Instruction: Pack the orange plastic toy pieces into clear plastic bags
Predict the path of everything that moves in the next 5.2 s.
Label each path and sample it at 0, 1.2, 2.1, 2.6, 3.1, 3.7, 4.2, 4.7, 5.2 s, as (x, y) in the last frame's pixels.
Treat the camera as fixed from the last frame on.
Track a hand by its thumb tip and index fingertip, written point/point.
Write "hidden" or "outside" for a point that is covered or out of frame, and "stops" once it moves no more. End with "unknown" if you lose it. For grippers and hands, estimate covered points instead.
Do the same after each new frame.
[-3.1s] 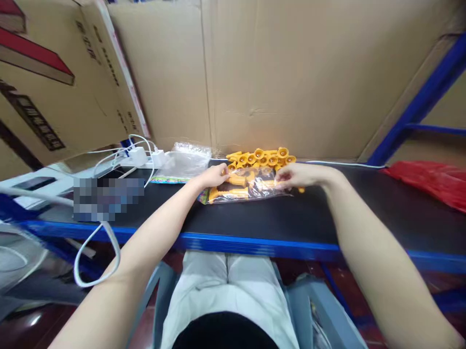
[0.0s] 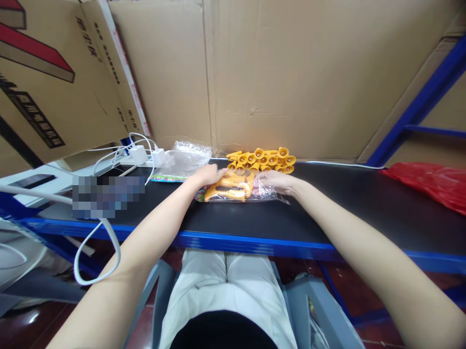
orange plastic toy leg: hidden hidden (304, 175) (299, 183) (284, 180) (266, 182) (251, 181) (242, 182) (239, 182)
orange plastic toy leg: hidden (293, 156) (310, 163) (322, 167) stops
right hand: (254, 187)/(256, 185) (286, 163)/(291, 158) (307, 174)/(307, 174) (300, 182)/(304, 187) (291, 188)/(291, 183) (275, 188)/(277, 187) (257, 187)/(259, 186) (252, 186)/(250, 183) (250, 186)/(247, 182)

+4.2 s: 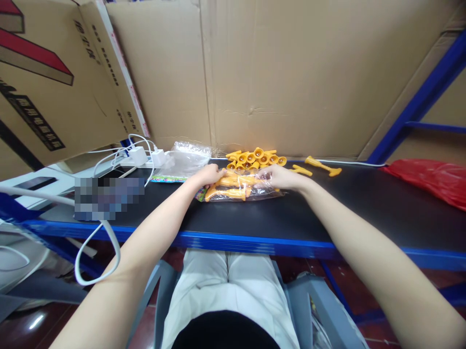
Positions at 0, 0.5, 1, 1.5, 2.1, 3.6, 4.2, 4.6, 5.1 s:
clear plastic bag of orange toy pieces: (240, 186) (239, 186) (239, 186) (238, 186) (238, 187) (240, 187) (244, 187) (254, 195) (263, 195)
orange plastic toy leg: (251, 180) (242, 181) (239, 182) hidden hidden hidden hidden hidden hidden
left hand: (228, 171)/(219, 176) (236, 170)/(221, 177) (234, 177)/(221, 182) (233, 178)/(221, 178) (236, 170)/(221, 182) (231, 170)/(220, 173) (234, 168)/(225, 174) (239, 173)/(233, 178) (245, 180)/(238, 189)
right hand: (257, 187)/(259, 185) (252, 185)/(250, 182) (250, 185)/(247, 182) (256, 184)/(265, 190) (256, 182)/(253, 180) (259, 180)/(255, 180) (270, 170)/(274, 175) (273, 164)/(276, 168) (277, 156)/(275, 159)

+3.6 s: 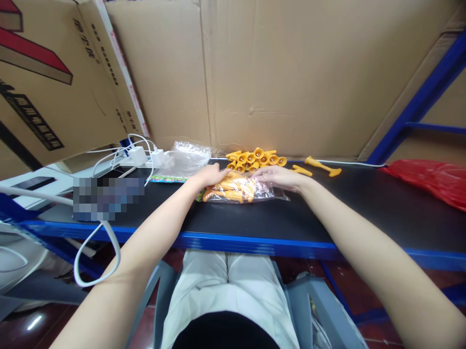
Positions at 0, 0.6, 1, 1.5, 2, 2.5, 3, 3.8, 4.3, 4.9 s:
clear plastic bag of orange toy pieces: (240, 187) (244, 187) (254, 195) (263, 195) (264, 196) (264, 198) (263, 200) (253, 197) stops
left hand: (231, 170)/(220, 173) (233, 168)/(225, 174) (239, 173)/(233, 178) (245, 181)/(238, 189) (246, 180)/(244, 180) (247, 174)/(246, 178) (247, 170)/(246, 173) (234, 172)/(236, 173) (236, 175)/(236, 170) (242, 174)/(246, 174)
right hand: (259, 180)/(255, 180) (270, 170)/(274, 175) (273, 164)/(276, 168) (277, 156)/(275, 159) (277, 152)/(276, 158) (272, 152)/(271, 158) (271, 148)/(270, 156) unknown

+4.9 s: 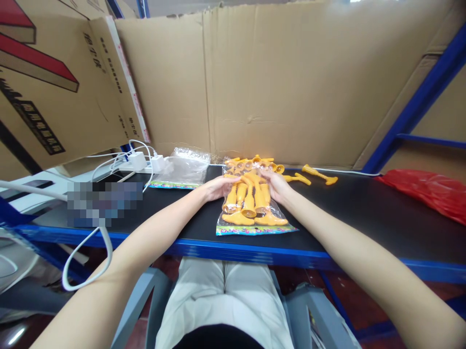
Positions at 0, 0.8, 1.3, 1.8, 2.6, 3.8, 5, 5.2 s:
clear plastic bag of orange toy pieces: (250, 202) (246, 204) (244, 206) (242, 204) (241, 205) (240, 202) (245, 207) (245, 209)
right hand: (260, 172)/(258, 170) (253, 179)/(252, 176) (254, 181)/(251, 179) (251, 181)/(251, 179) (260, 185)/(253, 179) (257, 185)/(268, 189) (256, 193)/(250, 188) (254, 193)/(249, 185)

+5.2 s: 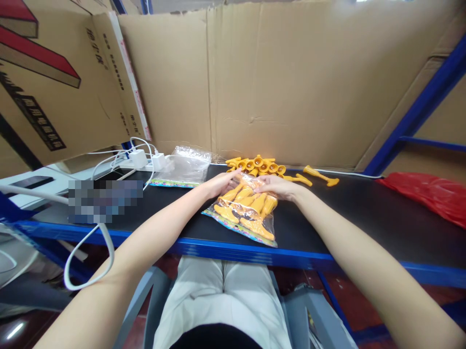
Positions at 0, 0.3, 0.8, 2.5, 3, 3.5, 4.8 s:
clear plastic bag of orange toy pieces: (245, 208) (243, 207) (243, 209) hidden hidden (355, 182) hidden
orange plastic toy leg: (320, 175) (320, 175) (320, 175) (320, 175) (308, 175) (299, 174) (299, 174)
left hand: (242, 171)/(244, 180) (242, 178)/(245, 182) (245, 177)/(249, 181) (234, 173)/(233, 173) (236, 177)/(235, 179) (236, 178)/(236, 181) (237, 185)/(238, 187)

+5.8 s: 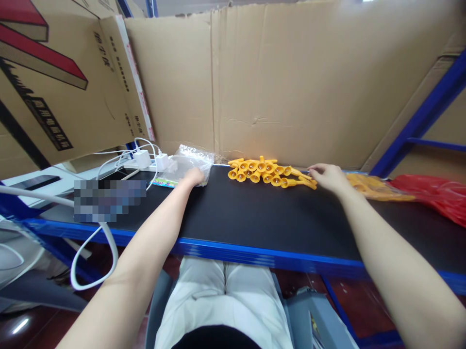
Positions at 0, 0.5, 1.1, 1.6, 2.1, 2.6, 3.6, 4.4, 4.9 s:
empty clear plastic bag: (184, 169) (185, 168) (185, 171) (188, 170) (191, 168) (239, 146) (252, 180) stops
orange plastic toy leg: (299, 182) (299, 182) (299, 182) (299, 182) (299, 182) (299, 182) (296, 184) (312, 193) (316, 185)
left hand: (205, 175)/(204, 175) (196, 173)/(197, 169) (211, 172)/(200, 166) unknown
right hand: (312, 171)/(308, 170) (312, 172)/(307, 171) (311, 172)/(307, 171) (310, 173)/(306, 172) (310, 173)/(306, 172) (314, 173)/(310, 172) (304, 187)/(296, 183) (307, 188)/(312, 190) (317, 190)/(319, 192)

